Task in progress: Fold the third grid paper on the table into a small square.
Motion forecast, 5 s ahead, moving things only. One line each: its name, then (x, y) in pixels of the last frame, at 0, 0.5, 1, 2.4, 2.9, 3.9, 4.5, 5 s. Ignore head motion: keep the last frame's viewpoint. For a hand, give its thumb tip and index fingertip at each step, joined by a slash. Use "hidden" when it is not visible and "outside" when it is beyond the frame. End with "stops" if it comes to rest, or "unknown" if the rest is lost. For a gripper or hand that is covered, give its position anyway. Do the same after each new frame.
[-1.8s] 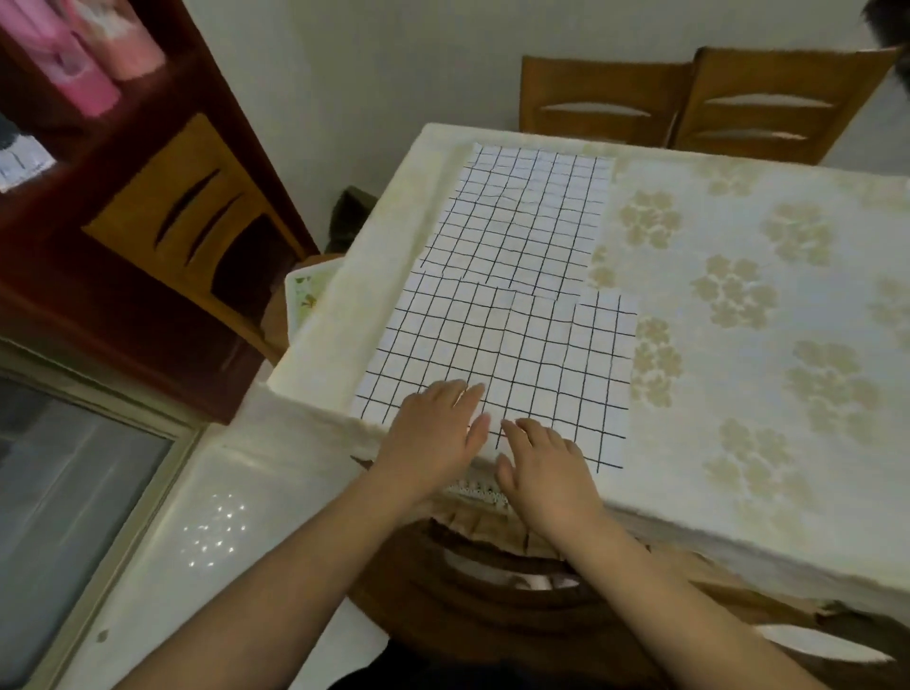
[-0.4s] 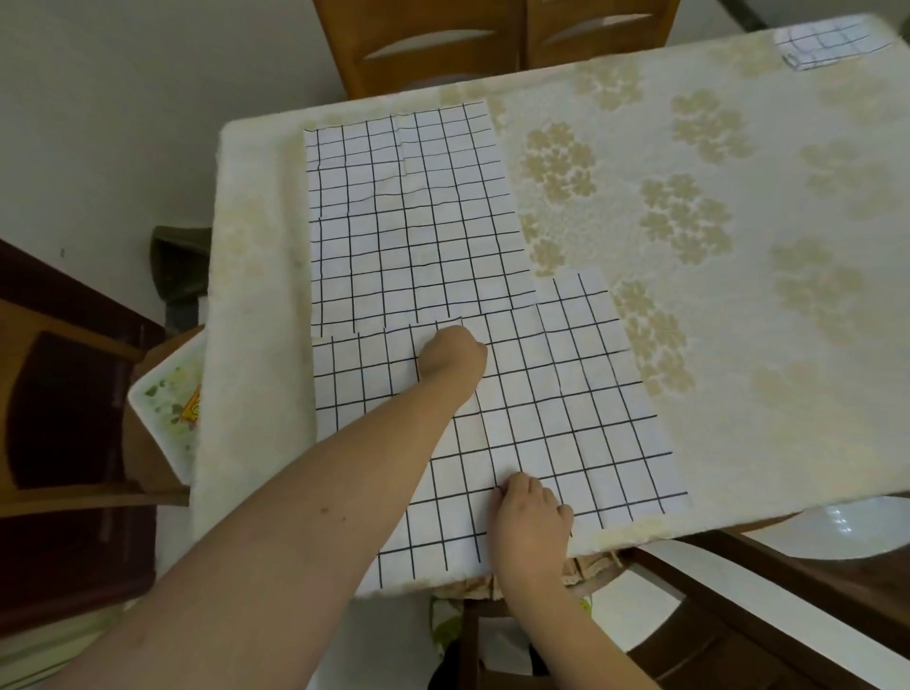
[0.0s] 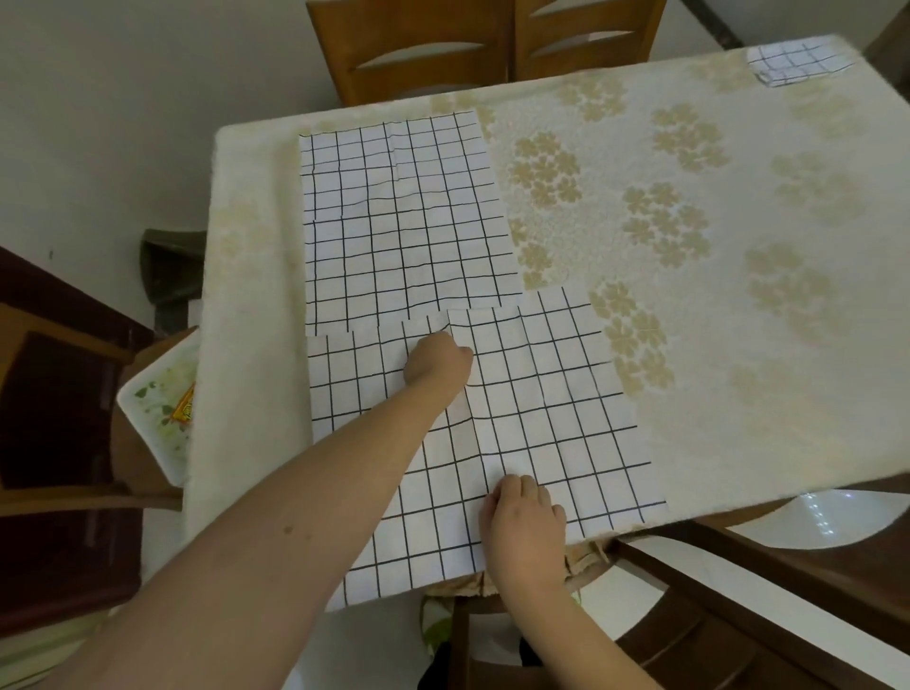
white grid paper: (481, 424) (469, 459) (451, 421) (430, 456) (424, 459) (412, 479) (417, 490) (411, 497)
left hand: (457, 349)/(453, 365) (432, 333)/(426, 362) (350, 280)/(361, 295) (363, 481)/(361, 484) (355, 481)/(356, 473) (317, 464)/(309, 437) (305, 442)/(314, 440) (393, 481)/(408, 455)
right hand: (489, 512)/(499, 507) (548, 534)/(552, 538) (600, 533)/(567, 489) (479, 401)/(500, 382) (468, 411)/(488, 415) (493, 420)/(489, 395) (518, 435)/(527, 437) (422, 493)/(426, 494)

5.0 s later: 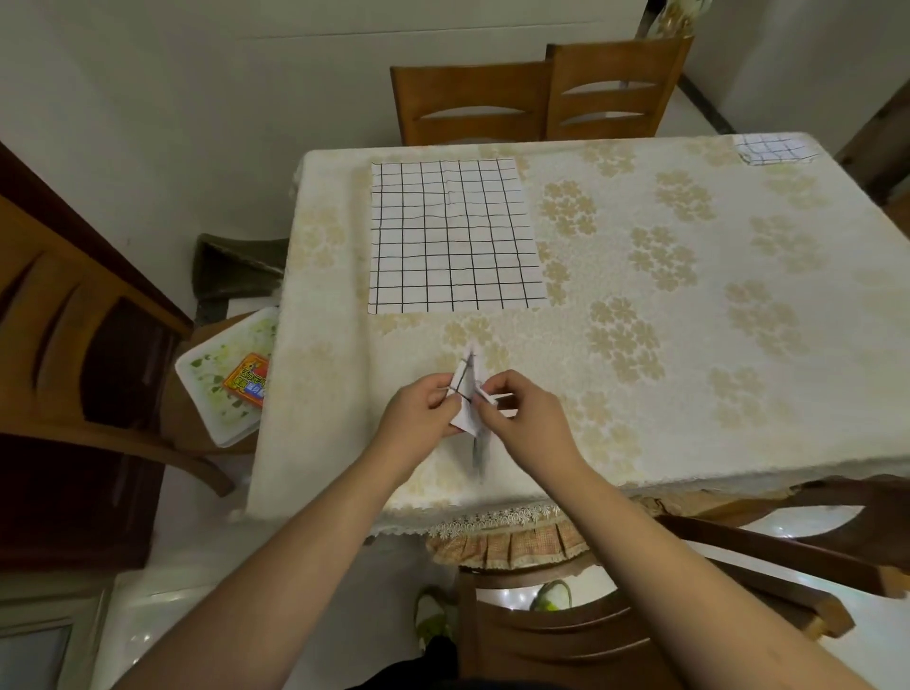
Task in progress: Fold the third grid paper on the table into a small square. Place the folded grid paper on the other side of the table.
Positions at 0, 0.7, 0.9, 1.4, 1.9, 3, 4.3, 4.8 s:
white grid paper: (469, 401) (464, 411) (464, 421) (495, 472) (698, 656) outside outside outside
left hand: (453, 395)/(464, 381) (441, 387)/(447, 385) (411, 395)/(426, 392) (437, 447)/(443, 437) (614, 568)/(617, 576) outside outside outside
right hand: (477, 399)/(481, 398) (507, 407)/(522, 399) (513, 423)/(487, 429) (547, 494)/(549, 470) outside/(781, 680) outside outside outside

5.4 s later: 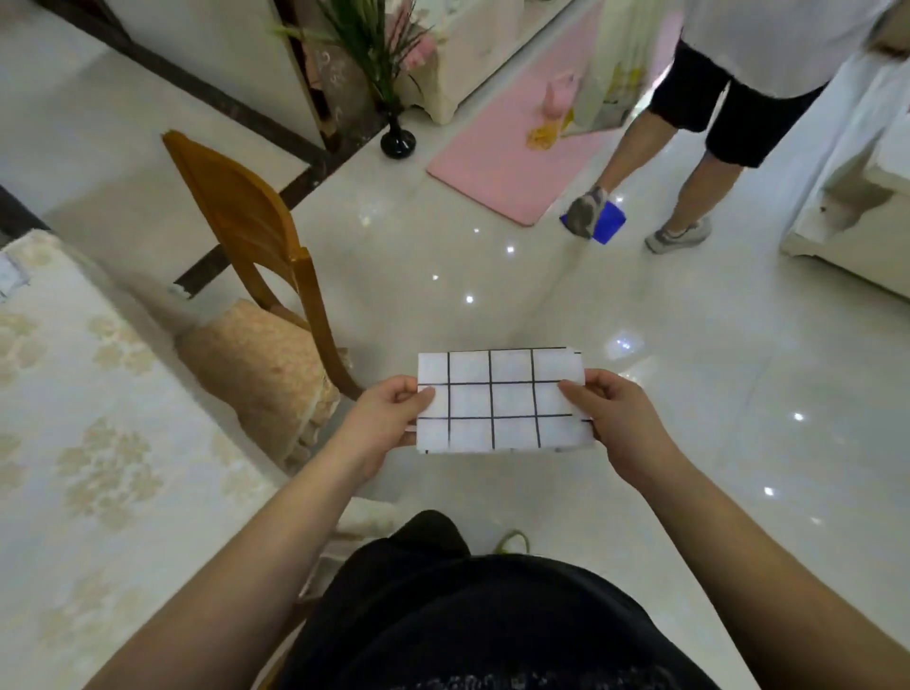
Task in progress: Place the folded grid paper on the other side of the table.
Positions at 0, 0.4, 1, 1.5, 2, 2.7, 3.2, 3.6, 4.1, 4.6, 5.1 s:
white grid paper: (502, 401) (449, 279) (392, 159) (346, 92) (242, 67) (127, 60) (32, 108) outside outside outside outside
left hand: (431, 391)/(436, 397) (385, 268)/(393, 276) (337, 158)/(337, 163) (297, 90)/(302, 100) (193, 67)/(201, 78) (82, 57)/(92, 65) (1, 114)/(7, 113) outside outside outside/(3, 266) (5, 266)/(26, 272)
right hand: (562, 385)/(560, 384) (493, 250)/(490, 250) (423, 121)/(422, 127) (366, 50)/(365, 56) (249, 21)/(248, 24) (119, 17)/(118, 24) (11, 73)/(9, 76) outside outside outside outside

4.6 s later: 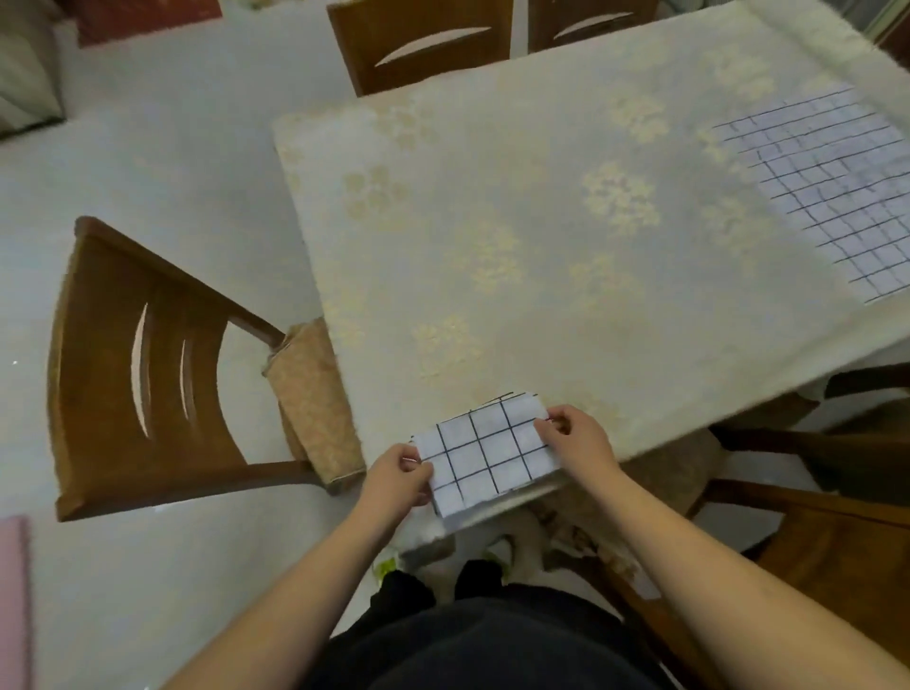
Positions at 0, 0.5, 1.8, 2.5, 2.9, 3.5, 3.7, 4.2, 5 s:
left hand: (427, 466)/(424, 463) (418, 457)/(404, 445) (415, 472)/(402, 442) outside/(86, 646) outside outside outside outside outside
right hand: (537, 420)/(541, 420) (527, 416)/(537, 405) (449, 452)/(449, 406) (139, 661)/(161, 605) outside/(19, 649) outside outside outside (1, 138)/(34, 133)

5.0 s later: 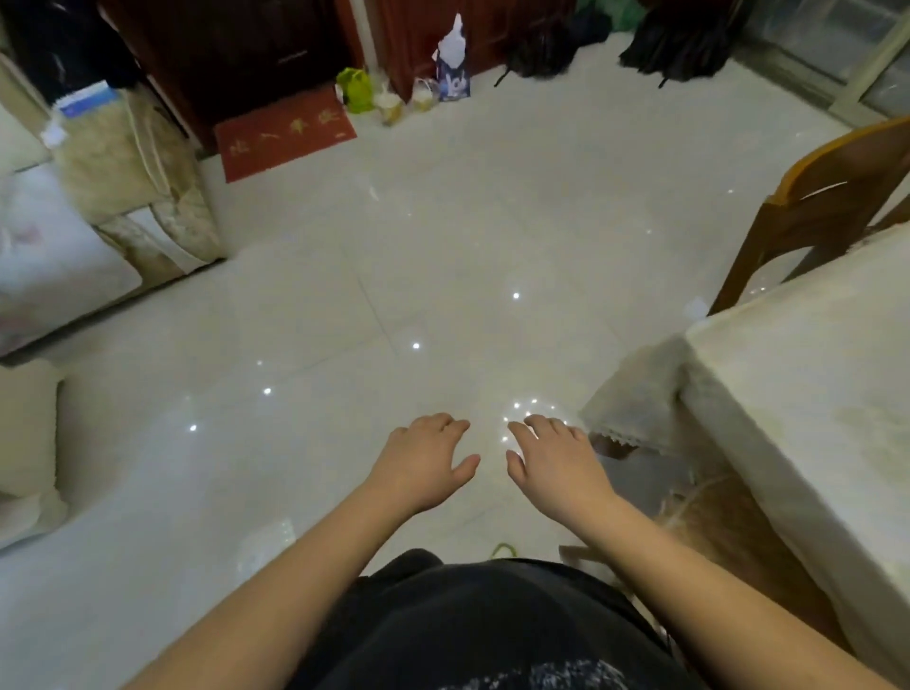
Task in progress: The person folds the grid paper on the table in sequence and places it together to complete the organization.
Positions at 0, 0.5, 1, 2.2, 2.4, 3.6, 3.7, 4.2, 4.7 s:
left hand: (477, 451)/(467, 413) (501, 292)/(501, 269) (577, 178)/(579, 174) outside/(754, 24) (799, 1)/(799, 19) outside outside outside outside
right hand: (509, 449)/(511, 420) (537, 294)/(545, 285) (607, 188)/(622, 183) (774, 19)/(789, 26) (817, 16)/(832, 23) outside outside outside outside

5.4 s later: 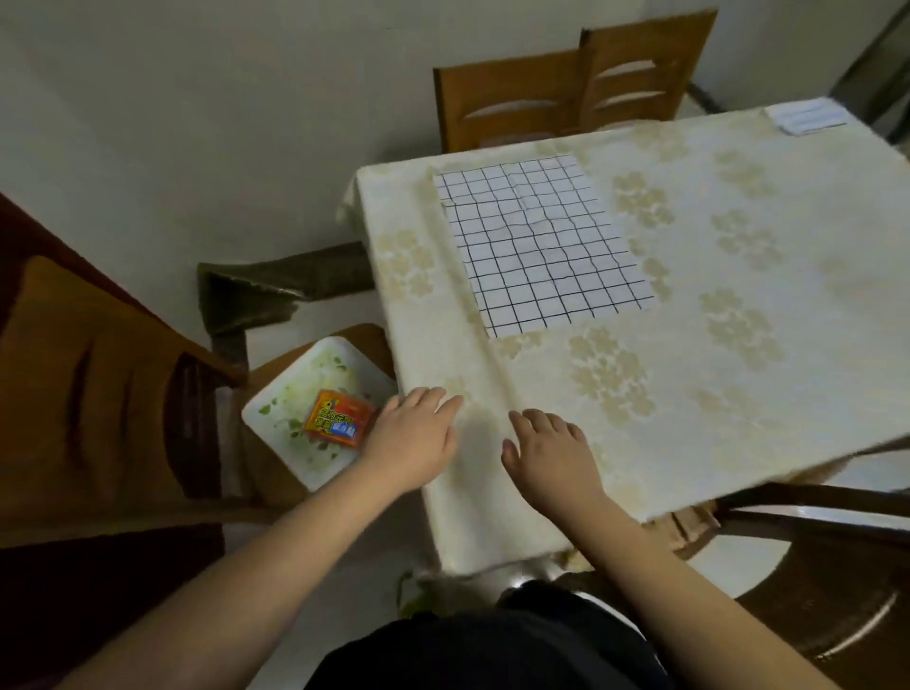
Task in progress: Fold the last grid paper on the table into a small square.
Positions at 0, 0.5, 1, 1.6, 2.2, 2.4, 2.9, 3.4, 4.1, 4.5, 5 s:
white grid paper: (537, 239) (537, 239) (545, 229) (537, 277) (519, 343) (518, 350) (514, 354) (513, 352) (511, 333) (522, 301) (527, 352)
left hand: (454, 426)/(458, 396) (466, 385)/(481, 367) (485, 358)/(491, 339) (474, 411)/(491, 395) (476, 475)/(463, 469) (479, 406)/(475, 403) (465, 359)/(463, 346) (467, 354)/(464, 350) (458, 306)/(467, 298) (470, 233)/(459, 234) (420, 350)/(428, 346)
right hand: (508, 448)/(517, 429) (531, 370)/(538, 351) (547, 345)/(549, 335) (547, 369)/(550, 355) (533, 412)/(535, 387) (552, 381)/(550, 360) (560, 343)/(557, 330) (560, 337)/(564, 335) (584, 314)/(568, 305) (619, 265)/(625, 267) (592, 436)/(575, 422)

